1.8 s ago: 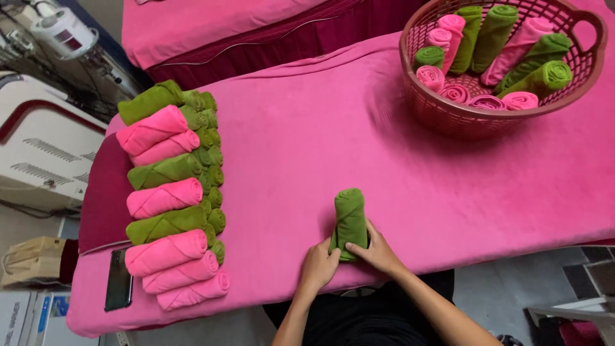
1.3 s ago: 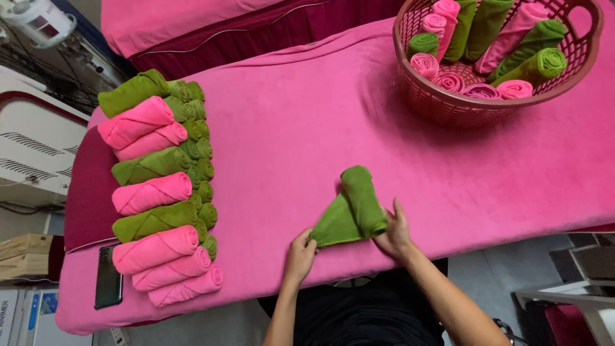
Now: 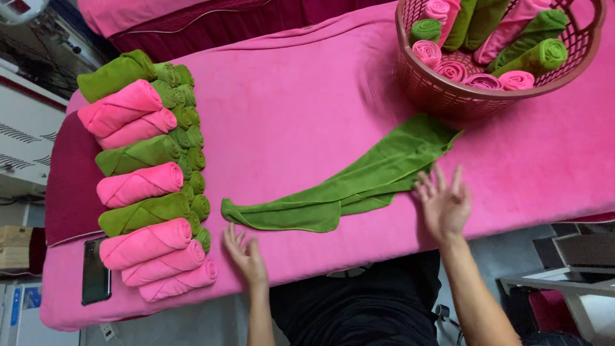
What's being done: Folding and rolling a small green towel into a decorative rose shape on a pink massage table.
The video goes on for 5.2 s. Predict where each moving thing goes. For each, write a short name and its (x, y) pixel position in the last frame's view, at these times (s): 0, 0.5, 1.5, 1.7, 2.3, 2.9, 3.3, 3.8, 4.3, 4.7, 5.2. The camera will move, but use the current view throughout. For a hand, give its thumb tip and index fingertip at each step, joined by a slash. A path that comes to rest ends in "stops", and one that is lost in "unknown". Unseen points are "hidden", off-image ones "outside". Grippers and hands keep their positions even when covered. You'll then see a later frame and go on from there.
small green towel: (360, 183) (360, 183) (360, 183) (358, 182) (359, 185) (363, 185) (367, 192) (346, 260) (310, 162) (305, 197) (300, 197)
left hand: (253, 240)/(223, 228) (323, 236)/(318, 227) (320, 234)/(314, 227) (318, 229)/(315, 226) (315, 247)/(319, 230) (270, 247)/(278, 239) (254, 239)/(257, 238) (202, 253)/(210, 259) (212, 147)/(202, 142) (270, 200)/(255, 184) (272, 226)/(266, 232)
right hand: (462, 183)/(461, 166) (333, 245)/(322, 231) (334, 246)/(327, 225) (330, 248)/(323, 225) (348, 232)/(344, 232) (403, 198)/(396, 196) (444, 198)/(439, 199) (485, 194)/(529, 165) (382, 103)/(379, 97) (356, 185)/(355, 170) (330, 229)/(331, 225)

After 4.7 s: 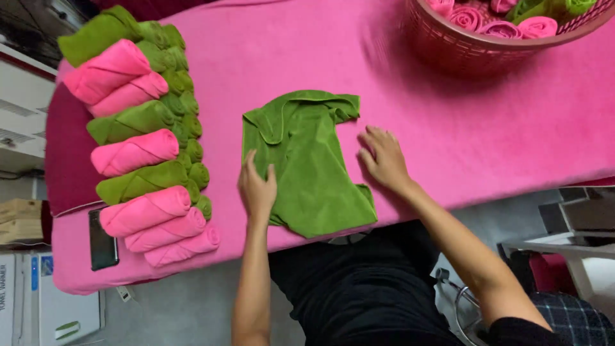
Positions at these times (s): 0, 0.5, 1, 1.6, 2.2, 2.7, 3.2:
small green towel: (307, 163) (303, 165) (296, 159) (319, 172) (325, 186) (336, 186) (337, 221)
left hand: (271, 168)/(255, 152) (275, 194)/(269, 200) (236, 204)/(213, 160) (270, 181)/(264, 178) (290, 217)/(277, 198) (261, 227)/(255, 208) (268, 270)/(269, 270)
right hand: (359, 151)/(359, 135) (333, 195)/(334, 191) (387, 141)/(385, 120) (376, 164)/(378, 141) (384, 180)/(384, 161) (418, 187)/(426, 184) (443, 204)/(458, 201)

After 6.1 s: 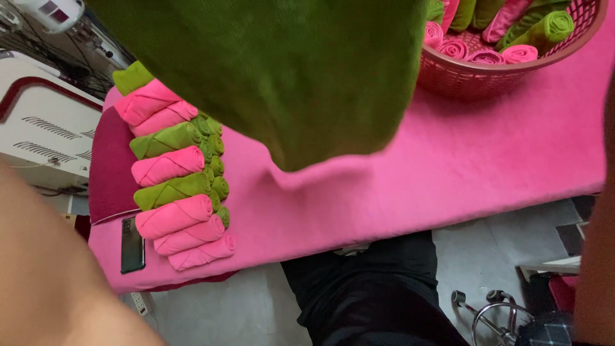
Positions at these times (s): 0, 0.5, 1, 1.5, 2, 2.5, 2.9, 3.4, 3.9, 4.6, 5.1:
small green towel: (298, 67) (292, 61) (285, 53) (317, 122) (322, 156) (319, 151) (320, 151) (320, 151) (324, 150) (350, 165) (343, 170)

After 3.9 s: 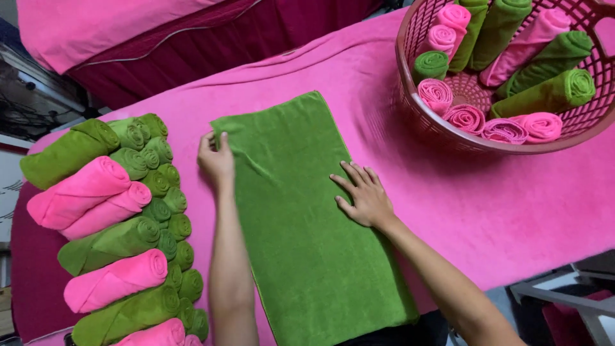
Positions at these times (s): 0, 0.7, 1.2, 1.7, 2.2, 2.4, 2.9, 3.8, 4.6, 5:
small green towel: (307, 221) (335, 227) (327, 232) (330, 233) (333, 234) (331, 235) (325, 237) stops
left hand: (227, 138)/(220, 136) (331, 177)/(328, 173) (338, 188)/(339, 183) (349, 188)/(351, 186) (351, 198)/(353, 193) (352, 200)/(356, 195) (327, 173)/(311, 151) (331, 172)/(312, 152) (281, 250)/(249, 237) (329, 192)/(310, 170)
right hand: (335, 199)/(331, 177) (333, 126)/(332, 119) (325, 92)/(319, 93) (322, 89)/(318, 92) (317, 99)/(320, 97) (315, 99)/(318, 97) (316, 95)/(322, 79) (334, 198)/(335, 171) (328, 209)/(333, 180) (332, 213)/(337, 183)

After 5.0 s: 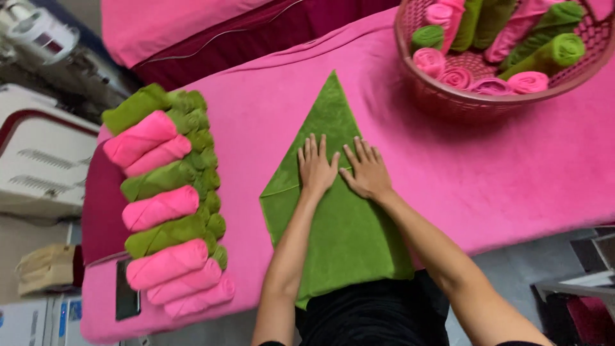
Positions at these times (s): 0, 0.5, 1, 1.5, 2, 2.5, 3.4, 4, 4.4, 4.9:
left hand: (338, 153)/(322, 136) (354, 104)/(340, 89) (365, 89)/(349, 75) (336, 151)/(316, 133) (294, 224)/(271, 207) (301, 311)/(286, 306) (298, 319)/(301, 324) (291, 318)/(285, 317) (339, 254)/(322, 233) (305, 273)/(277, 259)
right hand: (339, 169)/(345, 146) (347, 167)/(348, 142) (351, 167)/(353, 141) (345, 169)/(346, 147) (347, 179)/(349, 157) (415, 285)/(422, 273) (419, 287)/(421, 284) (418, 285)/(423, 287) (346, 262)/(341, 236) (365, 256)/(365, 228)

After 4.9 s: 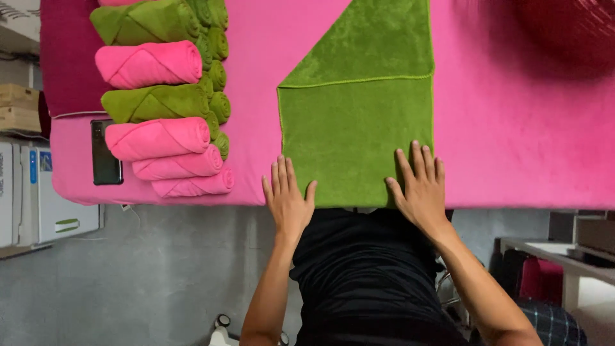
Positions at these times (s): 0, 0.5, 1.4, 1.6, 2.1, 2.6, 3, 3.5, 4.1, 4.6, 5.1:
small green towel: (360, 106) (362, 97) (375, 102) (379, 98) (384, 93) (390, 95) (387, 100) (384, 105) (391, 94) (391, 94) (389, 106)
left hand: (316, 182)/(288, 160) (291, 208)/(276, 203) (358, 225)/(355, 191) (386, 224)/(389, 192) (418, 221)/(421, 189) (422, 222)/(425, 191) (418, 235)/(424, 210) (369, 218)/(362, 218) (362, 229)/(359, 222) (349, 89)/(352, 80) (384, 28)/(373, 26)
right hand: (388, 180)/(398, 151) (284, 97)/(289, 90) (335, 69)/(341, 73) (383, 66)/(386, 73) (421, 64)/(422, 75) (423, 66)/(424, 76) (424, 77)/(433, 76) (415, 180)/(431, 186) (432, 191)/(440, 183) (417, 69)/(425, 66) (425, 70)/(430, 71)

